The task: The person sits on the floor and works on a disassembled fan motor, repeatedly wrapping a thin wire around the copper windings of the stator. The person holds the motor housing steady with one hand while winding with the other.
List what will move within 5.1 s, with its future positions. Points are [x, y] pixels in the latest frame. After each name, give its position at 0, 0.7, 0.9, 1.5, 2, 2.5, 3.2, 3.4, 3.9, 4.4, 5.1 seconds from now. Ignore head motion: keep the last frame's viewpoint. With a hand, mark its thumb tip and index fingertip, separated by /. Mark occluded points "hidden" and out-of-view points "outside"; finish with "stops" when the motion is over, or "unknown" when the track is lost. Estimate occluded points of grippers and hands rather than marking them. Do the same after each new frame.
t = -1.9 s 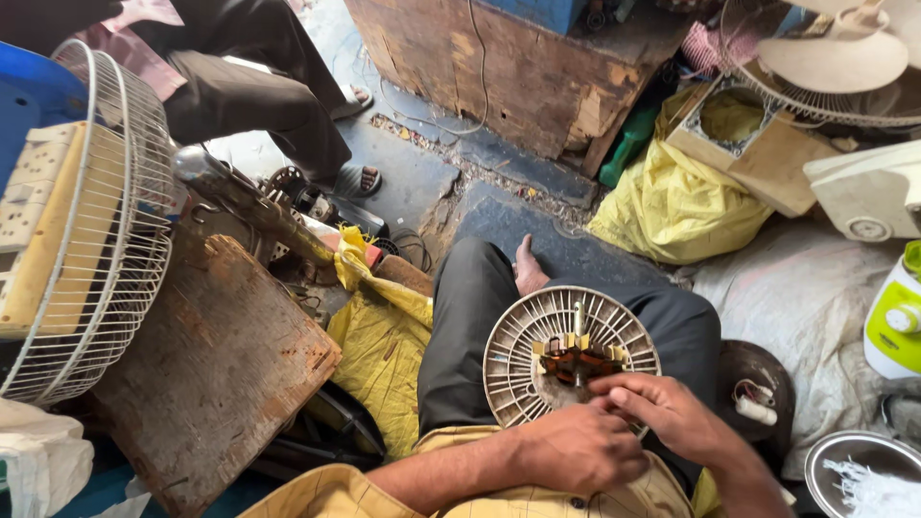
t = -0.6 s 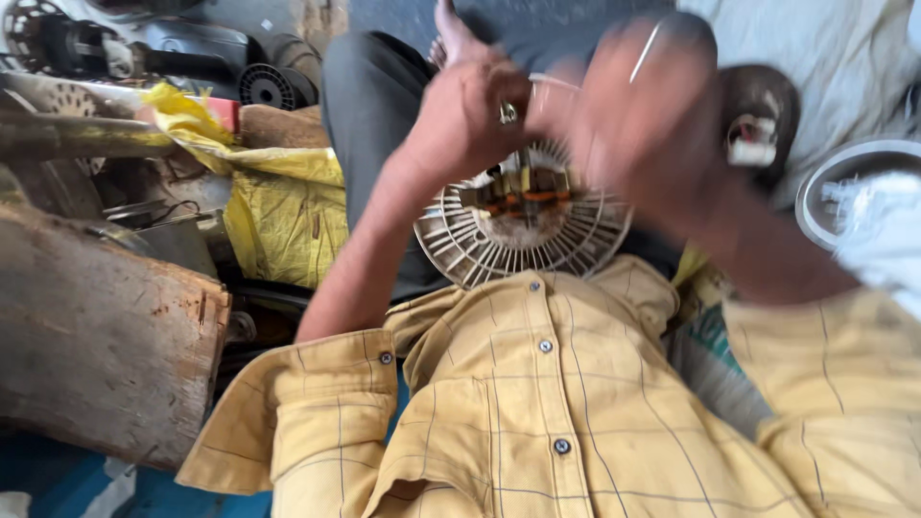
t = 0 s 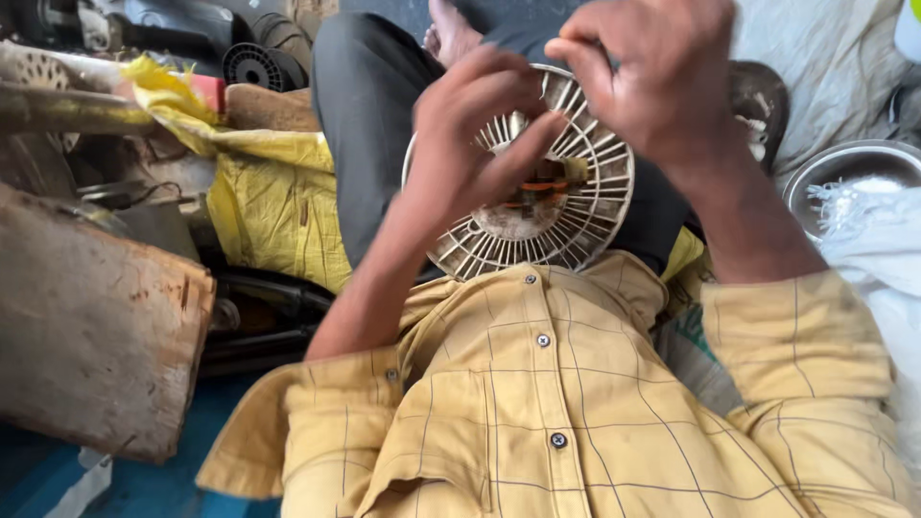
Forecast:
fan motor stator with copper windings: [535, 178] [530, 171] [529, 180] [528, 177] [560, 168] [549, 168] [551, 169] [550, 171] stops
thin copper wire: hidden hidden hidden hidden hidden hidden hidden hidden [611, 167] [560, 104] [557, 108]
left hand: [540, 137]/[529, 124] [549, 114]/[536, 95] [543, 141]/[550, 123] [543, 133]/[542, 122] [549, 188]/[540, 179] [546, 198]/[547, 180] [531, 205]/[541, 183] [534, 155]/[528, 132] [547, 205]/[556, 185] [537, 203]/[534, 193] [539, 182]/[535, 165]
right hand: [565, 89]/[581, 89] [571, 152]/[575, 155] [570, 236]/[573, 237] [535, 223]/[552, 223] [571, 111]/[570, 105] [588, 211]/[580, 204] [586, 162]/[565, 159] [563, 80]/[566, 72] [643, 178]/[643, 163] [571, 80]/[581, 71] [569, 77]/[576, 80]

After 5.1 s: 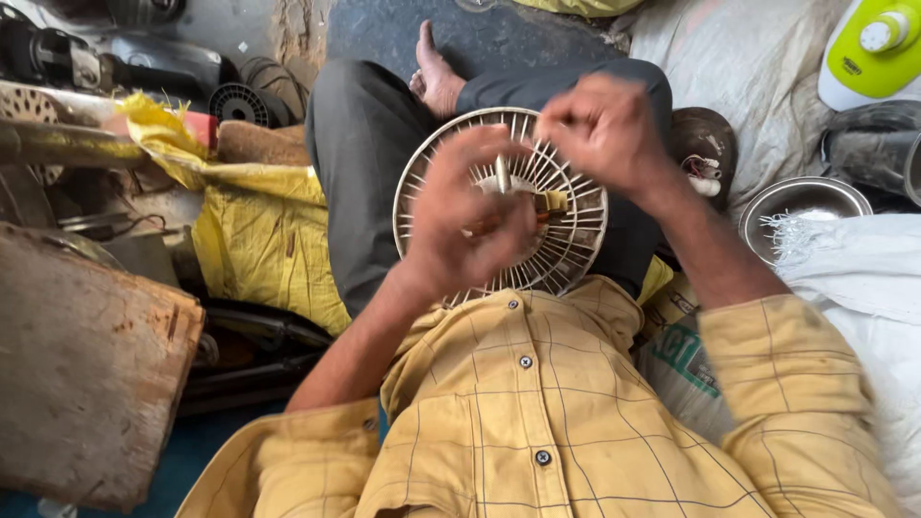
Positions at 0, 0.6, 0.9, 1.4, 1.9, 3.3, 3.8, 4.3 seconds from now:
fan motor stator with copper windings: [524, 206] [510, 211] [506, 209] [508, 211] [524, 207] [513, 209] [527, 203] [505, 210]
thin copper wire: [535, 150] [559, 168] hidden hidden hidden hidden hidden hidden
left hand: [521, 215]/[517, 200] [489, 199]/[494, 167] [518, 141]/[508, 132] [510, 200]/[515, 185] [525, 173]/[511, 164] [500, 171]/[497, 164] [514, 239]/[510, 231] [503, 196]/[512, 178]
right hand: [545, 123]/[551, 125] [577, 164]/[584, 160] [512, 120]/[529, 118] [567, 265]/[553, 255] [525, 106]/[540, 104] [536, 114]/[550, 112] [552, 158]/[555, 152] [538, 265]/[534, 260]

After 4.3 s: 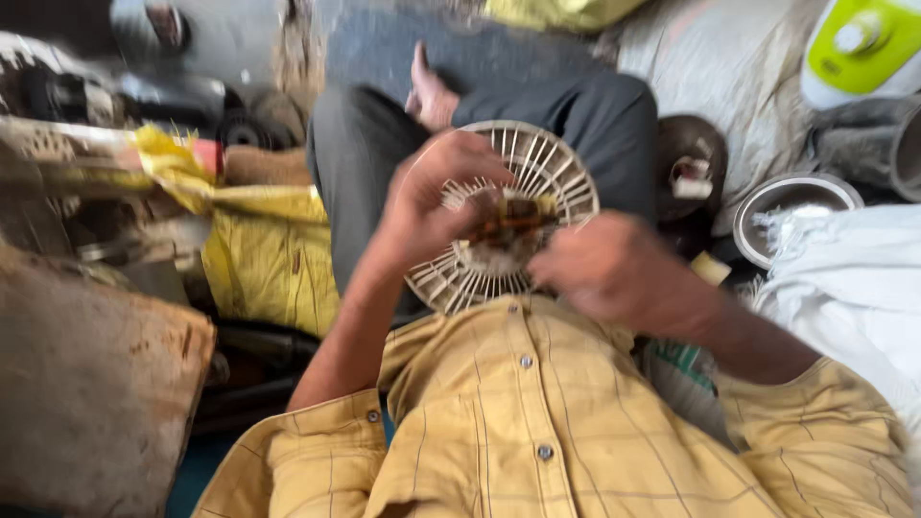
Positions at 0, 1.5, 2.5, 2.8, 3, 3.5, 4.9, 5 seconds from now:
fan motor stator with copper windings: [504, 217] [499, 217] [473, 219] [510, 210] stops
thin copper wire: hidden [513, 111] hidden hidden hidden [574, 180] [530, 188] [518, 167]
left hand: [501, 204]/[509, 187] [519, 155]/[504, 147] [505, 176]/[503, 155] [515, 247]/[521, 231] [509, 186]/[507, 173] [511, 257]/[530, 242] [517, 253]/[513, 248] [515, 232]/[508, 225]
right hand: [538, 269]/[534, 265] [513, 110]/[533, 98] [505, 190]/[532, 207] [554, 186]/[552, 179] [529, 107]/[538, 102] [599, 176]/[604, 168] [534, 176]/[536, 167] [520, 144]/[528, 137]

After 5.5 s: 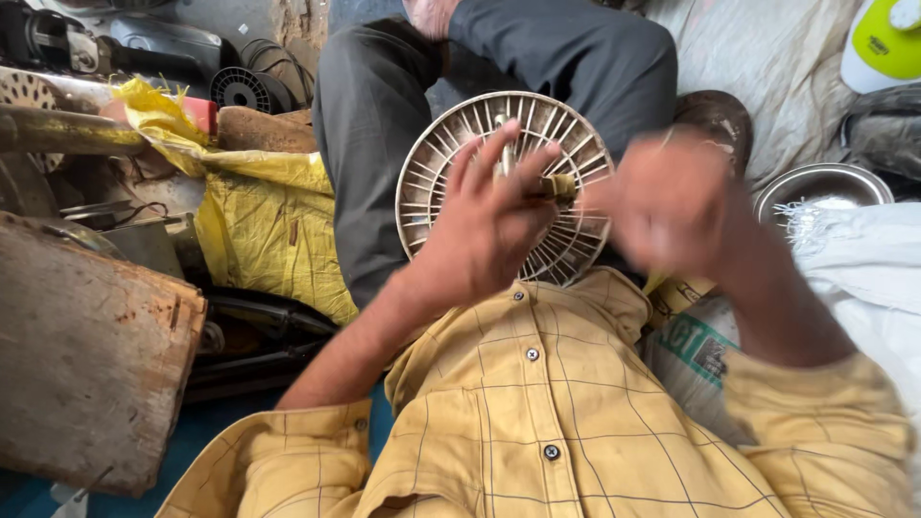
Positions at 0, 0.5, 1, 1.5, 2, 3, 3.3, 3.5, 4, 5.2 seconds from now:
fan motor stator with copper windings: [535, 187] [486, 198] [527, 197] [526, 186] [529, 191] [507, 198] [527, 188] [519, 199] [526, 190] [530, 187]
thin copper wire: hidden hidden hidden hidden hidden hidden hidden hidden [568, 189] [526, 113]
left hand: [533, 217]/[539, 207] [524, 154]/[524, 140] [522, 147]/[510, 130] [541, 218]/[550, 198] [528, 230]/[543, 214] [518, 166]/[524, 151] [534, 228]/[542, 202] [522, 138]/[512, 121] [535, 232]/[543, 221] [526, 166]/[516, 152]
right hand: [564, 209]/[570, 205] [524, 177]/[546, 185] [553, 96]/[567, 95] [549, 129]/[556, 122] [646, 237]/[638, 230] [518, 237]/[541, 237] [559, 137]/[564, 130] [537, 101]/[556, 94] [591, 201]/[589, 189] [533, 95]/[544, 91]

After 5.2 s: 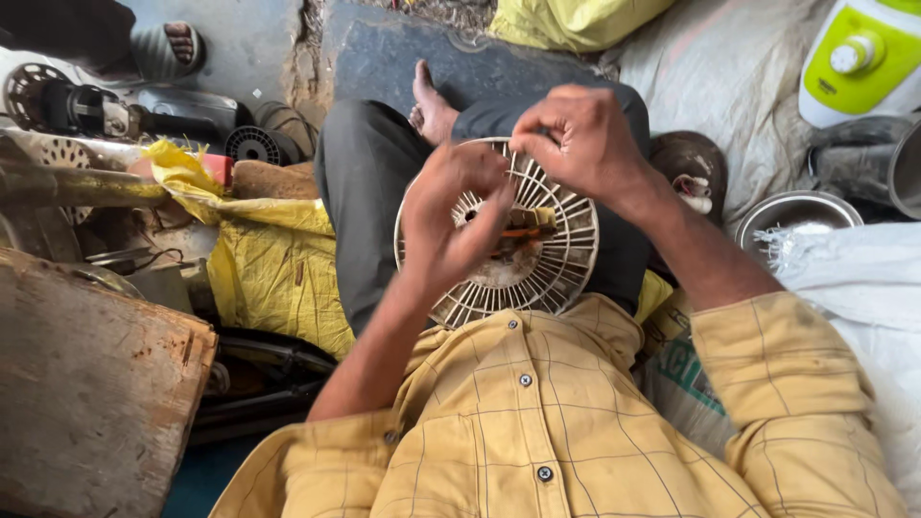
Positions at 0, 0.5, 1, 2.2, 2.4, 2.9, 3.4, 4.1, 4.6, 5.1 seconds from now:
fan motor stator with copper windings: [518, 223] [509, 224] [503, 226] [518, 233] [514, 236] [515, 232] [502, 240] [502, 237] stops
thin copper wire: [512, 158] [525, 164] [537, 169] hidden hidden hidden hidden [507, 152] [518, 194] hidden
left hand: [513, 204]/[503, 193] [512, 266]/[517, 258] [488, 243]/[479, 183] [501, 204]/[505, 187] [517, 209]/[508, 190] [488, 253]/[480, 205] [492, 264]/[484, 222] [502, 189]/[491, 177] [514, 255]/[509, 246] [494, 224]/[505, 199]
right hand: [518, 142]/[528, 139] [553, 202]/[545, 193] [572, 125]/[569, 140] [553, 190]/[527, 187] [550, 193]/[523, 191] [559, 209]/[540, 195] [552, 232]/[526, 209] [506, 161]/[527, 157] [528, 190]/[532, 182] [542, 271]/[541, 265]

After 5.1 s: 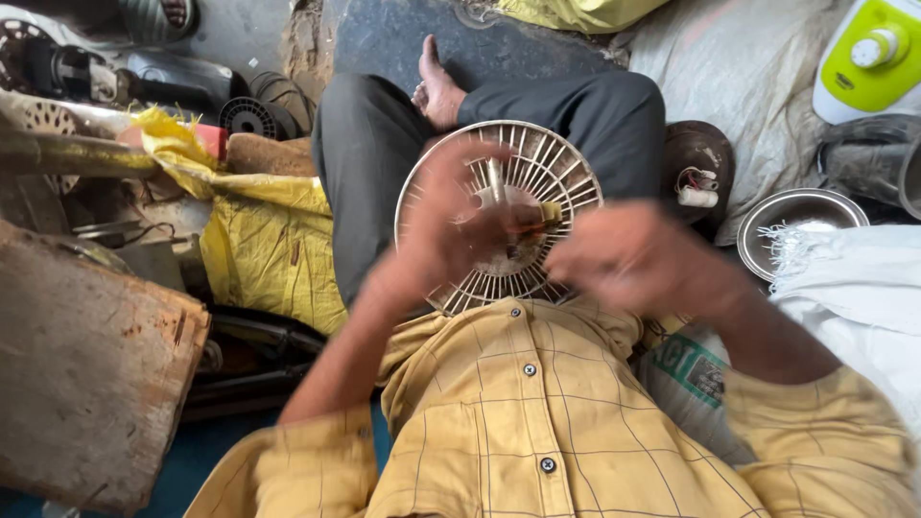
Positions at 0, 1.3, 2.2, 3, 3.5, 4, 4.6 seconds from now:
fan motor stator with copper windings: [512, 219] [507, 220] [521, 220] [516, 220] [495, 226] [511, 225] [523, 219]
thin copper wire: hidden hidden [518, 151] [550, 170] hidden hidden hidden
left hand: [500, 210]/[513, 185] [527, 243]/[519, 226] [515, 209]/[509, 198] [522, 259]/[528, 237] [514, 192]/[514, 181] [515, 173]/[508, 159] [499, 212]/[506, 203]
right hand: [547, 261]/[546, 255] [584, 137]/[595, 133] [522, 128]/[530, 127] [565, 153]/[572, 147] [519, 254]/[536, 253] [525, 133]/[541, 130] [529, 139]/[540, 132]

